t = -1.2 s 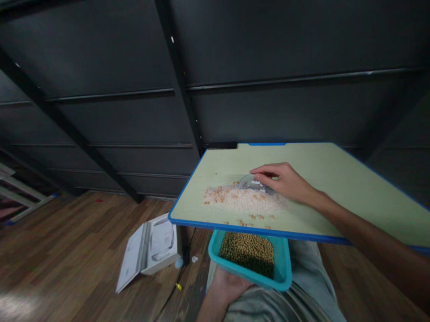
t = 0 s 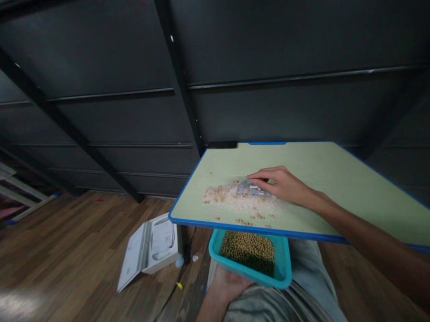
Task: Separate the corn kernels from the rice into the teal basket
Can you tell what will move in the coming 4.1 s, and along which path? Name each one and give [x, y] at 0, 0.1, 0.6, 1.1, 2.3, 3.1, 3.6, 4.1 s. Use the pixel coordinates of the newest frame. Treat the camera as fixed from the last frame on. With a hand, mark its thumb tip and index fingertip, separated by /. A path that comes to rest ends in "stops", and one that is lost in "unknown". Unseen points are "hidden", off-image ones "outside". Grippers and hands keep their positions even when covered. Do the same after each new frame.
clear plastic protractor: [253, 189] [253, 189] [253, 191] [253, 196] [251, 206] [251, 210] stops
pile of rice and corn kernels: [243, 200] [243, 200] [241, 200] [240, 199] [235, 196] stops
right hand: [254, 182]/[245, 181] [254, 181]/[245, 180] [255, 184]/[246, 183] [253, 190]/[244, 188] [251, 200]/[242, 196] [250, 205]/[240, 201] stops

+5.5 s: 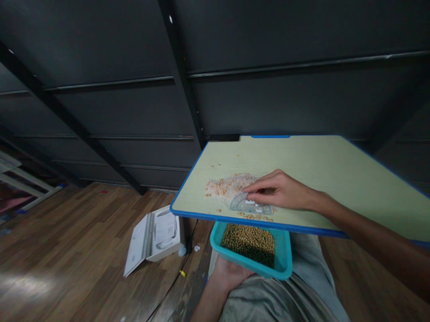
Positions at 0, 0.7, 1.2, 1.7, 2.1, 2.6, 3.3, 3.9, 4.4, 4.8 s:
clear plastic protractor: [251, 205] [250, 209] [250, 211] [249, 199] [251, 193] [252, 199] [253, 207] [252, 194] [252, 199] [252, 203]
right hand: [251, 200]/[241, 195] [251, 204]/[241, 199] [251, 207]/[241, 201] [250, 195]/[240, 191] [254, 189]/[245, 186] [254, 195]/[245, 191] [254, 202]/[244, 199] [254, 191]/[244, 187] [253, 194]/[244, 192] [253, 199]/[244, 195]

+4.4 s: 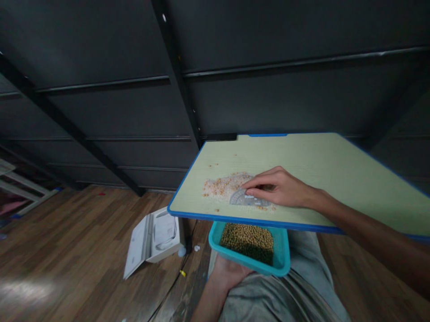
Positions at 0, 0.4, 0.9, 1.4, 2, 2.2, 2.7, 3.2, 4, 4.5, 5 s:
clear plastic protractor: [249, 198] [249, 202] [249, 206] [250, 209] [249, 205] [248, 197] [248, 193] [248, 187] [253, 172] [260, 167] [259, 168]
pile of rice and corn kernels: [234, 187] [233, 186] [233, 187] [233, 186] [234, 186] [233, 186] [235, 188] [237, 190] [242, 191] stops
right hand: [250, 194]/[241, 191] [250, 198]/[241, 194] [250, 202]/[240, 198] [250, 204]/[240, 200] [249, 201]/[240, 196] [249, 194]/[239, 190] [250, 189]/[240, 186] [252, 183]/[240, 181] [258, 167]/[251, 164] [263, 160]/[256, 157] [262, 161]/[255, 159]

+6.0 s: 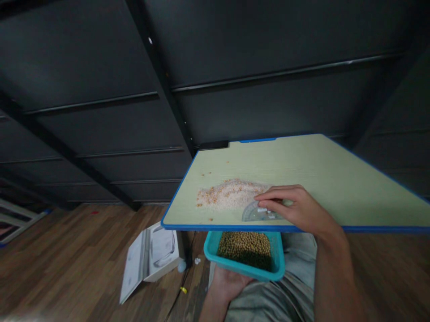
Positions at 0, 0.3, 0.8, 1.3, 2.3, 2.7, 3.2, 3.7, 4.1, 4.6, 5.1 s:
teal plastic basket: [245, 254] [245, 254] [245, 254] [245, 254] [245, 255] [245, 254] [245, 254] [245, 254] [245, 255] [245, 253] [229, 256]
clear plastic protractor: [260, 211] [254, 206] [251, 197] [249, 201] [246, 209] [245, 208] [244, 214] [244, 214] [245, 201] [251, 203] [215, 217]
left hand: [231, 244]/[242, 239] [232, 243]/[243, 239] [230, 244]/[244, 239] [231, 244]/[244, 238] [233, 243]/[245, 239] [232, 242]/[245, 238] [234, 242]/[247, 237] [234, 242]/[246, 238] [233, 244]/[247, 240] [232, 242]/[249, 239] [216, 248]/[231, 240]
right hand: [261, 204]/[254, 203] [255, 198]/[248, 198] [257, 192]/[248, 191] [254, 195]/[245, 195] [250, 202]/[242, 201] [249, 201]/[242, 200] [246, 206]/[240, 205] [245, 206]/[239, 205] [249, 197]/[241, 197] [256, 196]/[249, 195] [219, 212]/[210, 213]

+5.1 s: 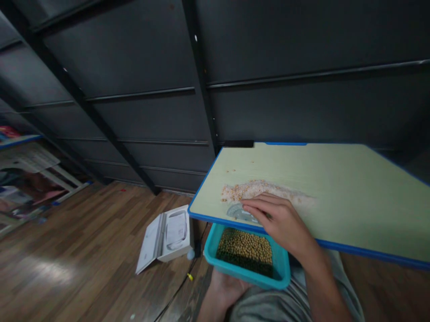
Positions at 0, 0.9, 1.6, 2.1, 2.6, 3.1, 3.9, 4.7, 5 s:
teal plastic basket: [247, 254] hidden [210, 239] stops
clear plastic protractor: [243, 213] [252, 157] [219, 178] [212, 185] [222, 180] [215, 190] [200, 204] [207, 200] [212, 201]
pile of rice and corn kernels: [259, 192] [259, 192] [259, 192] [259, 192] [259, 192] [249, 200] [260, 192] [270, 195] [270, 195]
right hand: [248, 209]/[238, 208] [252, 153]/[250, 152] [217, 172]/[212, 170] [208, 176]/[203, 175] [221, 172]/[216, 173] [213, 181]/[207, 183] [199, 197]/[191, 199] [206, 191]/[198, 193] [211, 192]/[205, 194]

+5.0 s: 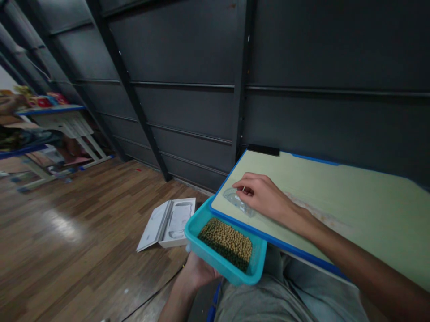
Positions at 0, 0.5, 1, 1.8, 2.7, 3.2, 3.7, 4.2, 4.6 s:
clear plastic protractor: [238, 201] [251, 183] [246, 189] [232, 197] [243, 201] [241, 207] [239, 210] [239, 213] [230, 208]
pile of rice and corn kernels: [306, 210] [306, 210] [276, 213] [301, 207] [305, 210] stops
right hand: [238, 192]/[231, 192] [253, 175]/[245, 174] [246, 180]/[240, 179] [233, 188]/[225, 189] [244, 191]/[235, 193] [243, 197]/[232, 197] [240, 199]/[228, 200] [238, 201]/[227, 203] [232, 198]/[222, 198]

